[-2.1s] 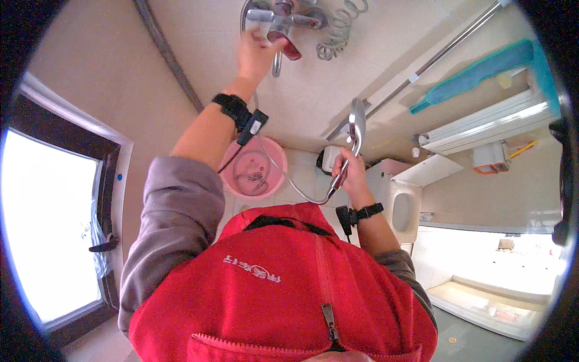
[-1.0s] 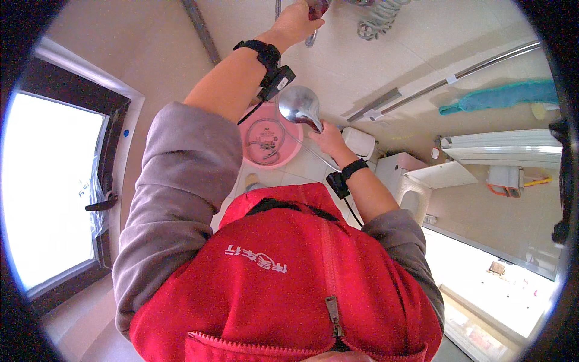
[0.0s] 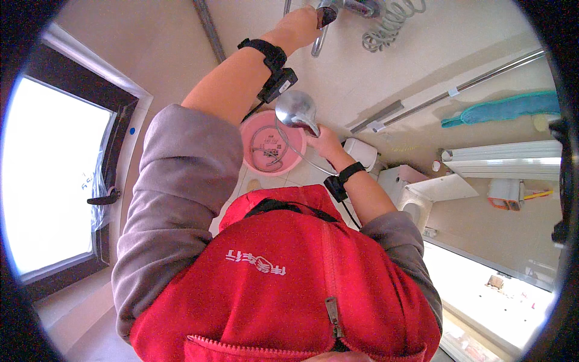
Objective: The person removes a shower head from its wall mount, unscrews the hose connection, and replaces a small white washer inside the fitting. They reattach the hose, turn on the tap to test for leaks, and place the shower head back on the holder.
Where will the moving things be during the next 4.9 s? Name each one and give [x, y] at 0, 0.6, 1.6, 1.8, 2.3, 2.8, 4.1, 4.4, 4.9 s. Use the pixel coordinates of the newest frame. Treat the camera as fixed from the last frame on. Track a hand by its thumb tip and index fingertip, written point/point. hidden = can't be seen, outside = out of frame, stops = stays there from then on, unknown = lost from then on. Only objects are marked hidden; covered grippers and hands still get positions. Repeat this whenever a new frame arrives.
chrome shower head: [302, 116] [304, 113] [305, 109] [305, 110] [308, 110] stops
metal shower hose: [294, 149] [322, 156] [295, 143] [298, 143] [294, 138] [284, 136] stops

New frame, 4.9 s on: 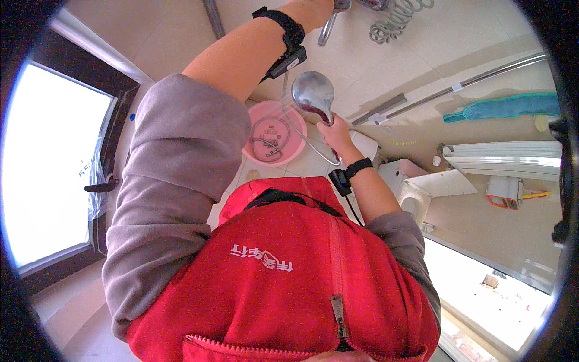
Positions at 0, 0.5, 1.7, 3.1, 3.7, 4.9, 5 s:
chrome shower head: [318, 101] [316, 106] [348, 68] [330, 77] [350, 83] [401, 110] [405, 103]
metal shower hose: [289, 121] [295, 126] [261, 106] [240, 103] [271, 66] [301, 55] [301, 57]
chrome tap lever: [340, 4] [329, 6] [320, 7] stops
left hand: [322, 8]/[318, 4] [317, 15]/outside [305, 60]/[309, 46] outside outside outside outside
right hand: [319, 122]/[323, 117] [318, 126]/[322, 122] [336, 90]/[337, 92] [316, 86]/[317, 95] [338, 93]/[339, 102] [386, 109]/[382, 114] [393, 103]/[389, 108]

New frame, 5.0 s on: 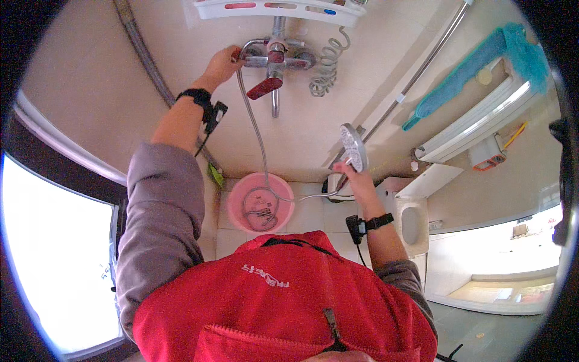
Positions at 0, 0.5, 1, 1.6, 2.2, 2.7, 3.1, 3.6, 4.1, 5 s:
chrome shower head: [352, 158] [362, 120] [309, 117] [306, 116] [360, 124] [446, 84] hidden hidden hidden hidden
metal shower hose: [264, 158] [234, 161] [225, 164] [213, 164] [279, 154] [302, 191] [366, 143] [414, 104] [447, 75] [421, 61]
left hand: [243, 61]/[240, 55] [220, 90]/[221, 86] [223, 124]/[221, 117] [288, 162]/[296, 156] [339, 171]/[334, 161] [339, 191]/[334, 186] [294, 183]/[291, 179] unknown
right hand: [343, 163]/[341, 167] [350, 121]/[354, 113] [301, 122]/[306, 124] [295, 133]/[299, 127] [348, 138]/[349, 135] [425, 94]/[420, 84] outside unknown

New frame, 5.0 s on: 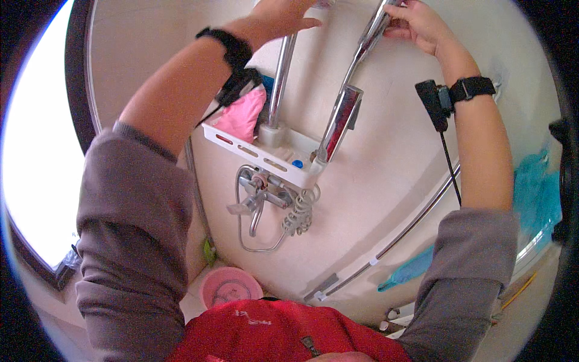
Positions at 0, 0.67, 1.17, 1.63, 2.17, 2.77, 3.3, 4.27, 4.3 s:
chrome shower head: [382, 16] outside outside outside outside hidden hidden hidden hidden
metal shower hose: [282, 237] [293, 100] [286, 98] [288, 109] [292, 237] stops
clear plastic bag: [71, 258] [71, 258] [71, 258] [71, 258] [71, 258] [71, 258] [71, 258] [41, 242] [43, 243]
left hand: [309, 24]/outside [247, 37]/outside [244, 40]/[245, 7] [238, 58]/[241, 19] [153, 219]/[148, 202] [152, 359]/[149, 349] outside [34, 253]/[36, 252] [36, 253]/[38, 253]
right hand: [386, 5]/[384, 1] outside outside outside [313, 106]/[324, 92] [224, 333]/[226, 329] [139, 329]/[137, 321] [44, 232]/[45, 229] [47, 234]/[48, 231]

